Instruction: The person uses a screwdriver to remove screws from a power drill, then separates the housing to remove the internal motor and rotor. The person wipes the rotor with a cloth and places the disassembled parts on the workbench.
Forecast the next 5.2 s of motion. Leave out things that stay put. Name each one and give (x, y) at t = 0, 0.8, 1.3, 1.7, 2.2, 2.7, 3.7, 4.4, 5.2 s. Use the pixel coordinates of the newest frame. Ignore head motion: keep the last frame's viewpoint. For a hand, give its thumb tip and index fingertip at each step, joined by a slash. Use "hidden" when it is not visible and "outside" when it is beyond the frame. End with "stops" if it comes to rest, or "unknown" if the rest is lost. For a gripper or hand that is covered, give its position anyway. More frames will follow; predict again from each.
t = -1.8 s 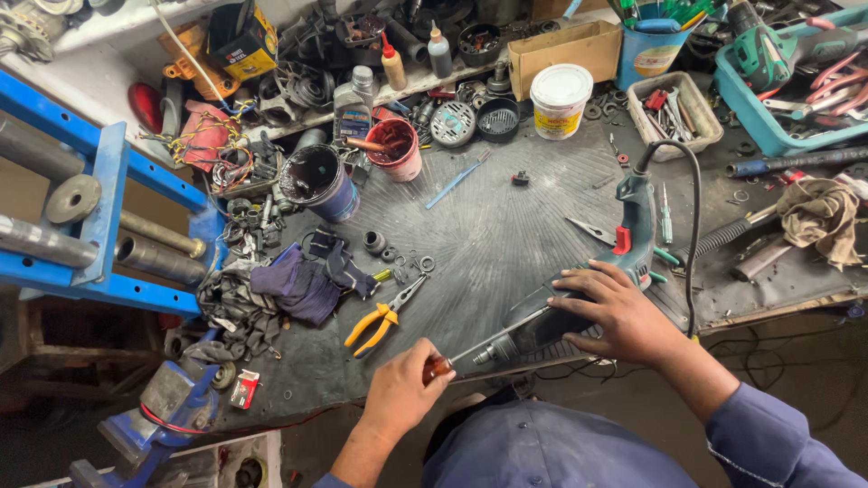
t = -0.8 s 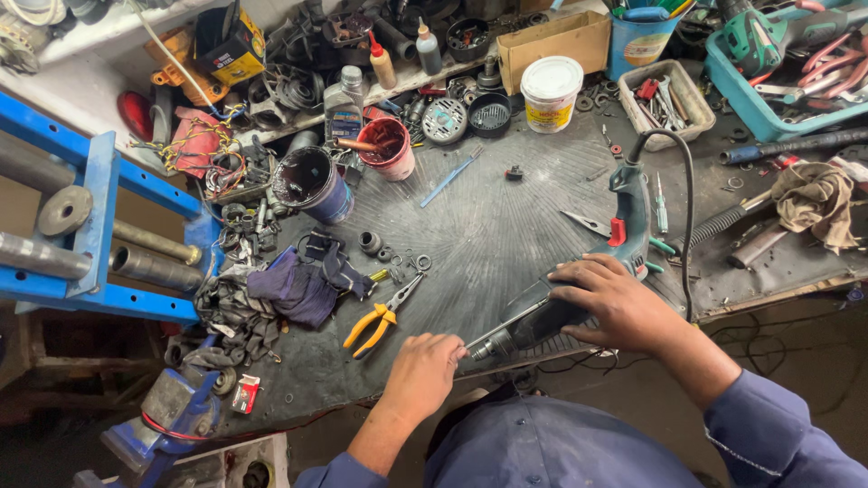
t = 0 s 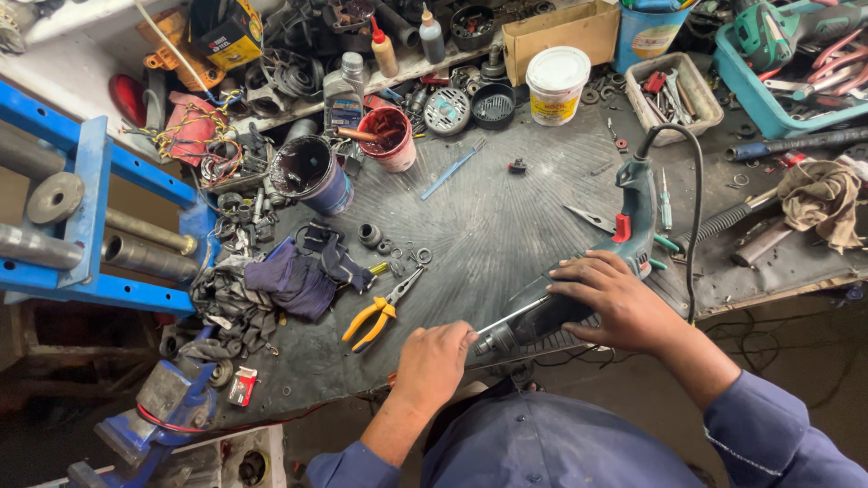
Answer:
long screwdriver with orange handle: (476, 335) (478, 337) (444, 316) (472, 332) (476, 334) stops
left hand: (476, 336)/(466, 341) (487, 336)/(473, 329) (452, 316)/(446, 311) (476, 338)/(469, 327) (490, 342)/(480, 330) (486, 331)/(478, 335) (496, 338)/(484, 330) (496, 339)/(485, 328) (496, 336)/(487, 336)

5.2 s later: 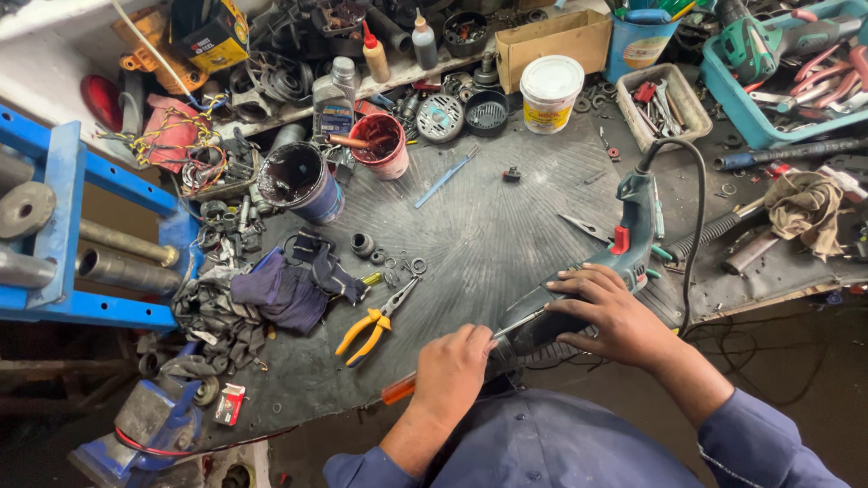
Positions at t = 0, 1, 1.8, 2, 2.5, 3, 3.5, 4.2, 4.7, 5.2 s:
long screwdriver with orange handle: (475, 346) (472, 347) (473, 347) (462, 341) (455, 310) (447, 321) (450, 313) (450, 313) (450, 313) (440, 324)
teal and grey corded power drill: (590, 290) (588, 289) (595, 289) (591, 290) (594, 289) (604, 286) (600, 290) (589, 291) (591, 289) (579, 268)
left hand: (492, 345)/(483, 345) (489, 344)/(476, 336) (493, 342)/(481, 338) (473, 336)/(468, 336) (480, 325)/(483, 300) (454, 363)/(457, 347) (443, 369)/(448, 354) (532, 333)/(543, 313) (521, 325)/(523, 318) (449, 328)/(439, 306)
right hand: (563, 341)/(548, 305) (559, 341)/(544, 302) (559, 339)/(553, 299) (549, 341)/(553, 307) (557, 324)/(555, 316) (573, 321)/(585, 314) (560, 318)/(575, 310) (543, 340)/(538, 311) (555, 350)/(573, 301) (585, 321)/(565, 242)

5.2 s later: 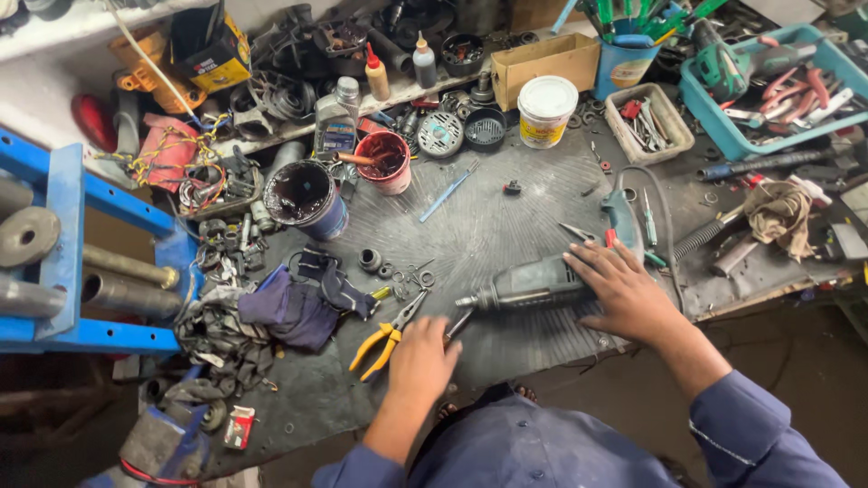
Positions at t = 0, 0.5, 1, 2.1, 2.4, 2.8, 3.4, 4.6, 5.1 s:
long screwdriver with orange handle: (449, 335) (412, 379) (446, 390) (465, 376) (475, 379) (475, 380) (478, 384) (472, 382) (468, 379)
teal and grey corded power drill: (576, 275) (582, 299) (577, 327) (577, 332) (580, 334) (583, 338) (586, 338) (590, 333) (585, 330)
left hand: (455, 338)/(444, 317) (401, 399)/(388, 391) (432, 412)/(413, 393) (433, 388)/(430, 368) (428, 399)/(444, 372) (451, 397)/(450, 373) (460, 399)/(445, 399) (465, 393)/(437, 390) (459, 407)/(443, 400)
right hand: (584, 326)/(563, 251) (583, 340)/(565, 270) (576, 367)/(558, 298) (579, 374)/(556, 300) (581, 376)/(557, 302) (585, 379)/(559, 303) (585, 377)/(565, 304) (574, 375)/(575, 310) (552, 371)/(569, 298)

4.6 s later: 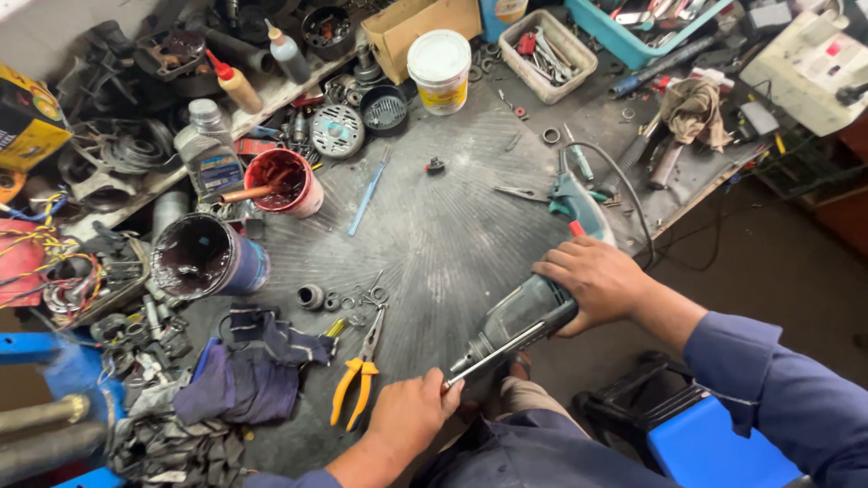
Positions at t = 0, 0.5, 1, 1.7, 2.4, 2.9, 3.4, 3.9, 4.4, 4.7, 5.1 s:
long screwdriver with orange handle: (464, 374) (459, 373) (455, 371) (462, 371) (465, 369) (473, 373) (472, 364) (471, 371) (474, 369) stops
left hand: (460, 385)/(432, 393) (459, 403)/(441, 400) (459, 390)/(446, 360) (465, 380)/(451, 385) (461, 389)/(444, 374) (469, 402)/(445, 392) (459, 359)/(463, 392) (465, 391)/(449, 373) (460, 370)/(468, 397) (461, 408)/(448, 380) (469, 390)/(464, 379)
right hand: (558, 330)/(538, 267) (536, 335)/(529, 257) (526, 325)/(531, 263) (526, 318)/(533, 260) (527, 319)/(531, 261) (529, 319)/(533, 262) (524, 316)/(530, 261) (532, 326)/(525, 260) stops

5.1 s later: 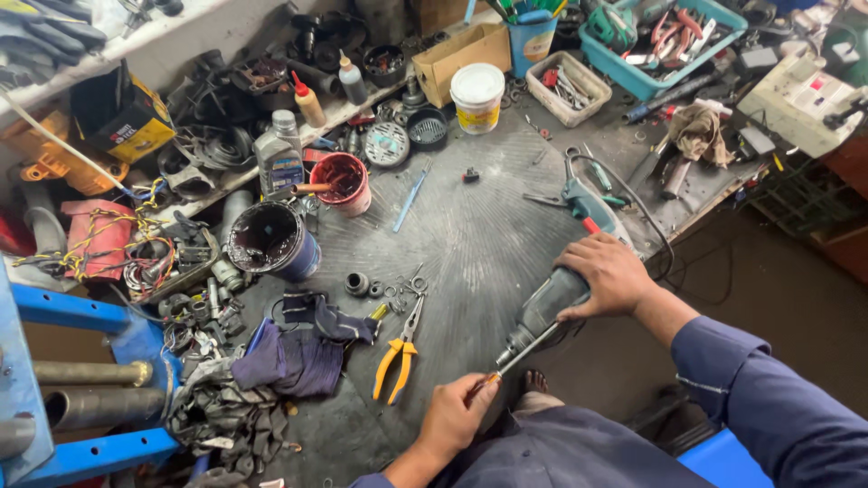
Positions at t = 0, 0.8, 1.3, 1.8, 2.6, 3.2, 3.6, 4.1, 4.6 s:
long screwdriver with orange handle: (506, 367) (508, 365) (505, 367) (512, 375) (516, 385) (504, 381) (514, 382) (510, 385) (505, 390)
left hand: (496, 390)/(490, 382) (504, 385)/(503, 380) (498, 395)/(489, 363) (504, 412)/(482, 380) (505, 421)/(487, 398) (472, 393)/(492, 412) (504, 419)/(493, 400) (502, 415)/(486, 391) (498, 421)/(504, 425)
right hand: (558, 321)/(555, 264) (560, 320)/(550, 259) (557, 322)/(549, 261) (562, 322)/(552, 267) (558, 324)/(544, 273) (557, 322)/(531, 269) (562, 331)/(565, 316) (549, 306)/(557, 242) (553, 299)/(546, 259)

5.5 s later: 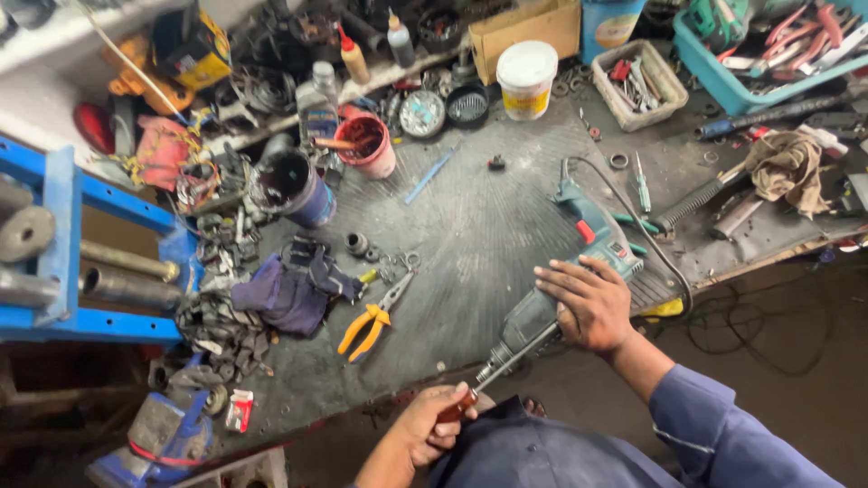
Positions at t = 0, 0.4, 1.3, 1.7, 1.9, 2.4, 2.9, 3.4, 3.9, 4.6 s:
teal and grey corded power drill: (566, 289) (566, 287) (567, 284) (568, 283) (568, 282) (569, 283) (567, 281) (567, 281) (570, 278) (580, 276)
left hand: (463, 384)/(468, 400) (466, 418)/(447, 394) (458, 404)/(450, 383) (464, 409)/(468, 412) (469, 404)/(458, 394) (470, 391)/(471, 403) (467, 392)/(449, 381) (465, 402)/(451, 392) (466, 372)/(476, 396) (440, 363)/(463, 372)
right hand: (562, 305)/(541, 284) (560, 308)/(540, 287) (532, 329)/(537, 279) (537, 320)/(539, 279) (546, 307)/(540, 279) (557, 301)/(541, 278) (556, 298)/(536, 275) (556, 297)/(537, 274) (558, 294)/(541, 269) (483, 382)/(474, 371)

